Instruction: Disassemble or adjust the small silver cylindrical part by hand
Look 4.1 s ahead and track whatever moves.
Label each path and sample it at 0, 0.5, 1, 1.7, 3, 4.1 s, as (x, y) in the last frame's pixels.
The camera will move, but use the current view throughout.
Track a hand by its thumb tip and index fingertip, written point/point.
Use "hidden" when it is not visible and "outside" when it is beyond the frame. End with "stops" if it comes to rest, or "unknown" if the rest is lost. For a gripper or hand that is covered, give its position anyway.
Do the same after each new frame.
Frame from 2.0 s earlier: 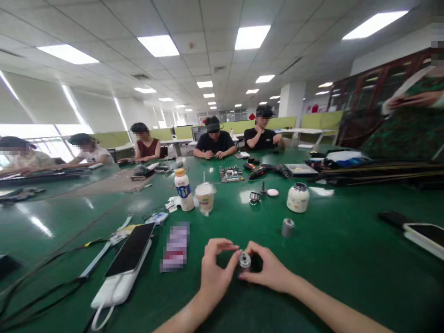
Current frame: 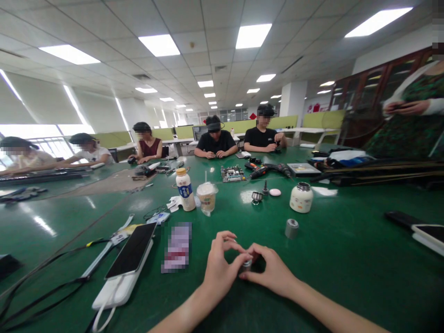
left hand: (246, 253)/(240, 246) (231, 247)/(227, 235) (245, 254)/(240, 243) (241, 259)/(248, 247) (243, 254)/(238, 244) (251, 270)/(243, 245)
right hand: (241, 277)/(247, 264) (241, 277)/(244, 262) (241, 277)/(247, 264) (242, 276)/(246, 263) (242, 277)/(246, 264) (247, 258)/(242, 249)

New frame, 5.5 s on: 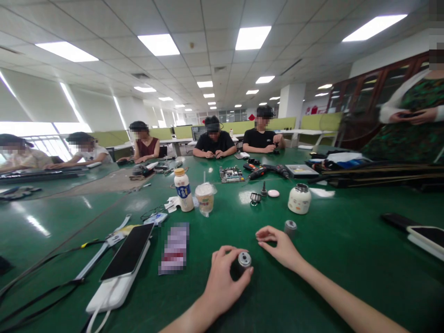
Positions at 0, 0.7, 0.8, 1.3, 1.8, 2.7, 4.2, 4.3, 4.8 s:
right hand: (258, 242)/(258, 236) (247, 259)/(241, 253) (248, 260)/(242, 252) (255, 236)/(256, 228) (251, 245)/(250, 235) (246, 261)/(243, 251) (257, 240)/(257, 230) (252, 245)/(252, 232) (249, 260)/(242, 248)

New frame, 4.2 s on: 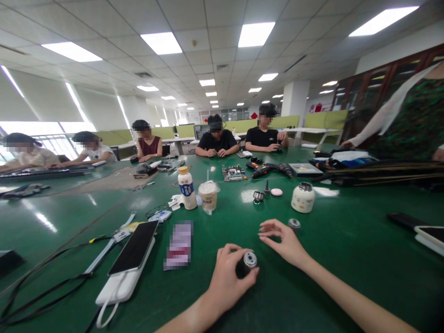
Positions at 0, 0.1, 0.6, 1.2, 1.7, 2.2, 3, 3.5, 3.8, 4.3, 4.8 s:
right hand: (261, 238)/(261, 228) (256, 242)/(256, 230) (253, 257)/(246, 245) (252, 246)/(251, 235) (263, 240)/(259, 228) (252, 256)/(246, 243) (255, 259)/(246, 243) (249, 251)/(249, 244) (261, 239)/(260, 232) (250, 250)/(249, 241) (251, 259)/(246, 251)

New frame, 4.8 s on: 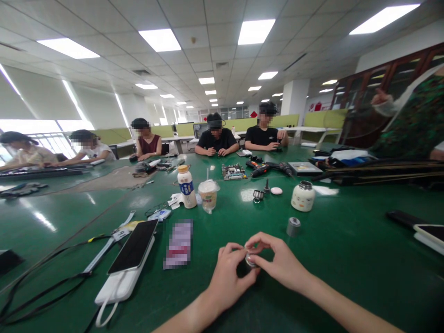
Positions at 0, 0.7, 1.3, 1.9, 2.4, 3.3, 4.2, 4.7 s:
left hand: (255, 271)/(260, 258) (254, 272)/(260, 255) (252, 266)/(253, 248) (255, 268)/(256, 254) (255, 268)/(258, 254) (255, 268)/(256, 252) stops
right hand: (252, 258)/(246, 249) (251, 257)/(248, 251) (264, 240)/(260, 230) (251, 254)/(246, 242) (258, 256)/(248, 240) (254, 244)/(254, 229) (254, 253)/(247, 239) (253, 255)/(246, 244)

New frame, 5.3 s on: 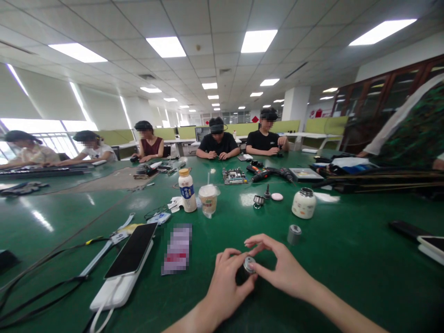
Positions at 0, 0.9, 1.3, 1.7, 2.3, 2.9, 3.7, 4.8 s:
right hand: (255, 262)/(247, 244) (265, 247)/(262, 235) (252, 261)/(247, 248) (251, 260)/(247, 251) (255, 254)/(251, 238) (263, 236)/(262, 224) (254, 253)/(252, 241) (262, 239)/(261, 229)

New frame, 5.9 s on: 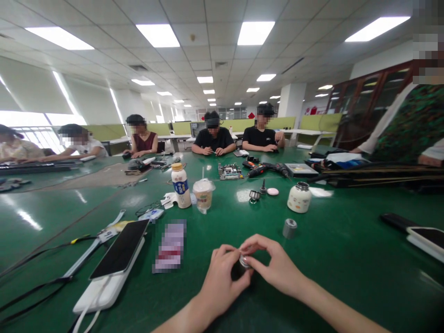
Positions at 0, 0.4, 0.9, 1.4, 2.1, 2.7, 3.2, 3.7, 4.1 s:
left hand: (249, 272)/(253, 261) (249, 273)/(256, 257) (250, 273)/(251, 252) (250, 272)/(251, 251) (250, 273)/(254, 256) (250, 272)/(254, 256) (250, 273)/(252, 252) (249, 273)/(252, 261) (249, 273)/(253, 262)
right hand: (247, 260)/(242, 250) (248, 260)/(243, 245) (260, 233)/(261, 221) (257, 238)/(258, 226) (250, 255)/(245, 240) (248, 251)/(247, 235) (259, 240)/(258, 230) (246, 259)/(243, 252) (247, 253)/(245, 250)

